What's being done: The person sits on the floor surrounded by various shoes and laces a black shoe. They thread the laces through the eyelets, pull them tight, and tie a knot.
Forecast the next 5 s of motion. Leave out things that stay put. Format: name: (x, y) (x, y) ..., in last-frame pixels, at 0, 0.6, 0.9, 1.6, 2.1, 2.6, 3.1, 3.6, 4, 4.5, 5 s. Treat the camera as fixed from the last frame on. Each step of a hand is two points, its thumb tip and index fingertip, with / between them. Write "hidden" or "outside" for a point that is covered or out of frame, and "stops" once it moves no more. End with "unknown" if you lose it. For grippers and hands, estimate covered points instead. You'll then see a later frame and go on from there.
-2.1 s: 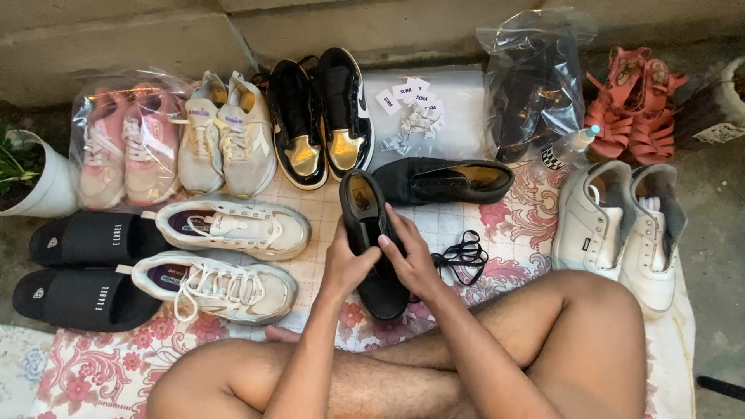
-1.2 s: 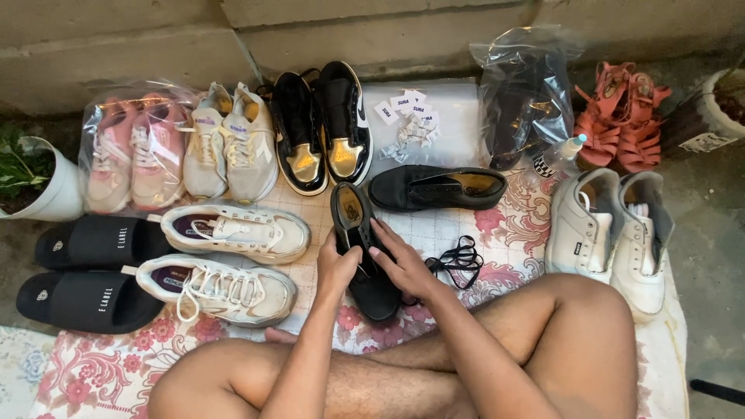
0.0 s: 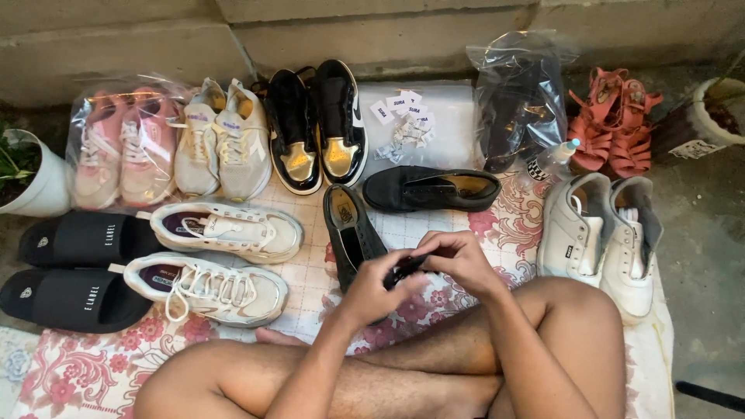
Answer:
black shoelace: (406, 268) (442, 233) (444, 230) (436, 234) (431, 233) (431, 238) (420, 238) (423, 239) (430, 236) (426, 237) (422, 235)
left hand: (431, 286)/(427, 259) (396, 251)/(399, 257) (355, 228)/(360, 239) (399, 263)/(406, 255) (398, 255)/(399, 243) (368, 234)/(378, 235) (329, 227)/(337, 226) (342, 226)/(310, 212) (375, 252)/(385, 242) (334, 232)/(339, 222) (381, 256)/(390, 237)
right hand: (421, 267)/(416, 257) (468, 223)/(459, 212) (478, 223)/(470, 219) (410, 250)/(398, 245) (399, 248)/(393, 253) (388, 261)/(386, 266) (390, 263)/(391, 271) (390, 258)/(388, 264) (386, 256)/(383, 262) (387, 268)/(385, 275) (391, 259)/(390, 269)

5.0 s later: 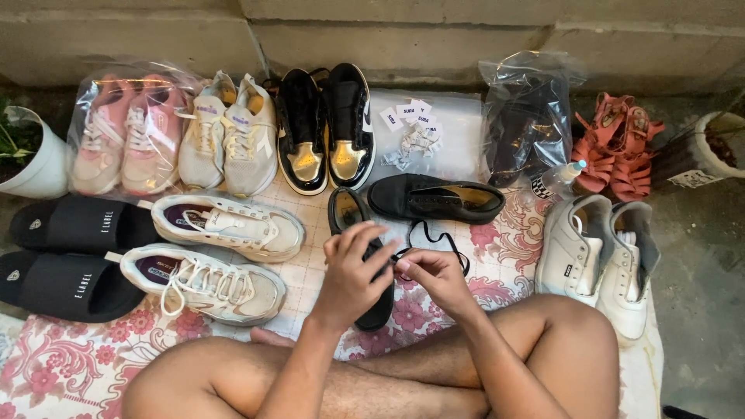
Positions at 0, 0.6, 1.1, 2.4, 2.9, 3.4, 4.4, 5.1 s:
black shoelace: (431, 243) (425, 239) (423, 238) (421, 250) (420, 250) (416, 252) (374, 261) (411, 256)
left hand: (391, 261)/(403, 243) (350, 235)/(355, 224) (374, 240)/(385, 235) (366, 248)/(369, 210) (394, 253)/(401, 248) (390, 265)/(389, 277) (290, 248)/(285, 262) (403, 270)/(391, 284)
right hand: (401, 265)/(399, 275) (398, 272)/(397, 279) (400, 267)/(398, 277) (404, 267)/(402, 276) (402, 265)/(399, 273) (408, 271)/(408, 279) (422, 264)/(423, 271) (402, 279)/(403, 285)

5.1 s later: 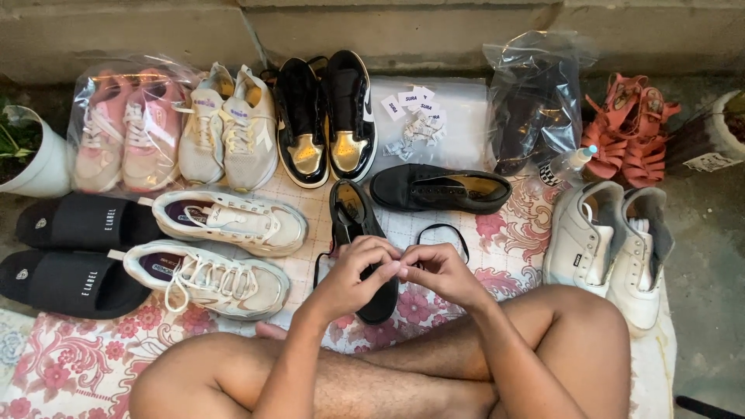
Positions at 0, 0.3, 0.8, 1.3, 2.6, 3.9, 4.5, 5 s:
black shoelace: (407, 250) (395, 257) (333, 243) (364, 254) (378, 238) (331, 261) (327, 260) (324, 260)
left hand: (399, 265)/(387, 280) (366, 247)/(360, 267) (276, 216)/(282, 222) (310, 232)/(296, 221) (362, 231)/(359, 231) (401, 258)/(405, 261) (398, 260)/(401, 263) (382, 250)/(386, 244)
right hand: (400, 274)/(400, 280) (404, 268)/(403, 272) (407, 262)/(405, 265) (405, 262)/(405, 265) (403, 257)/(402, 259) (410, 260)/(397, 234) (409, 255)/(405, 247) (403, 272)/(399, 266)

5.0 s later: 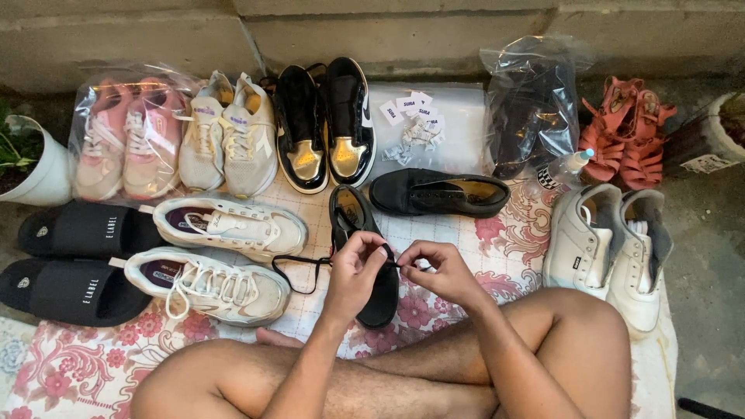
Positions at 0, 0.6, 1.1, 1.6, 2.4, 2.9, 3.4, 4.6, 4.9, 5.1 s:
black shoelace: (326, 263) (329, 263) (330, 264) (327, 264) (405, 264) (406, 262) (390, 230) (333, 249) (316, 251) (317, 251)
left hand: (384, 253)/(387, 247) (400, 258)/(403, 253) (395, 252)/(396, 256) (390, 258)/(391, 249) (403, 281)/(398, 278) (392, 277)/(389, 280) (359, 242)/(356, 249) (309, 223)/(316, 212) (261, 221)/(264, 208) (263, 230)/(259, 213)
right hand: (405, 275)/(401, 268) (408, 276)/(406, 273) (410, 270)/(410, 271) (398, 257)/(397, 251) (476, 214)/(464, 226) (493, 209)/(482, 218) (452, 220)/(452, 228) (406, 263)/(404, 267) stops

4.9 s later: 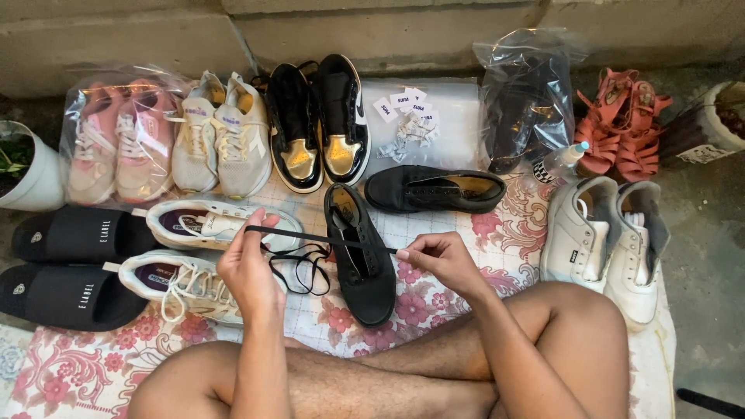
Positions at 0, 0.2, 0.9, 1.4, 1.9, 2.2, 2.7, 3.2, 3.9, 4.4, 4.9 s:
black shoelace: (312, 249) (313, 249) (306, 264) stops
left hand: (255, 220)/(259, 207) (258, 230)/(254, 212) (382, 257)/(381, 265) (383, 258)/(385, 262) (390, 264)/(391, 254) (382, 264)/(383, 269) (379, 261)/(373, 264) (362, 256)/(367, 265) (371, 276)/(370, 270) (372, 278)/(371, 270) (372, 267)/(376, 270)
right hand: (405, 257)/(405, 261) (405, 256)/(401, 261) (400, 267)/(398, 272) (402, 260)/(401, 265) (401, 265)/(399, 264) (400, 265)/(397, 253) (381, 262)/(378, 251) (390, 263)/(382, 258) (390, 264)/(381, 256) (396, 273)/(389, 264) (392, 271)/(389, 259)

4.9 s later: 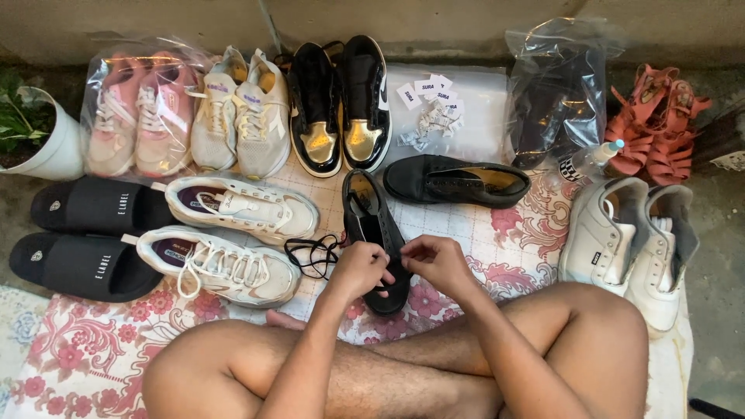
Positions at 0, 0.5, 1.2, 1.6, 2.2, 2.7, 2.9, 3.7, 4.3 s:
black shoelace: (317, 255) (312, 249) (320, 250) (317, 252) (370, 231) (375, 233) (328, 251) stops
left hand: (386, 261)/(390, 265) (376, 238)/(380, 246) (399, 241)/(397, 260) (392, 232)/(386, 254) (356, 215)/(362, 226) (356, 215)/(358, 241) (400, 232)/(392, 255) (396, 231)/(391, 252) (404, 242)/(402, 257)
right hand: (406, 266)/(403, 254) (419, 254)/(410, 239) (406, 255)/(410, 231) (407, 258)/(412, 235) (436, 256)/(432, 239) (448, 250)/(450, 232) (409, 252)/(403, 228) (439, 253)/(437, 250) (404, 255)/(404, 253)

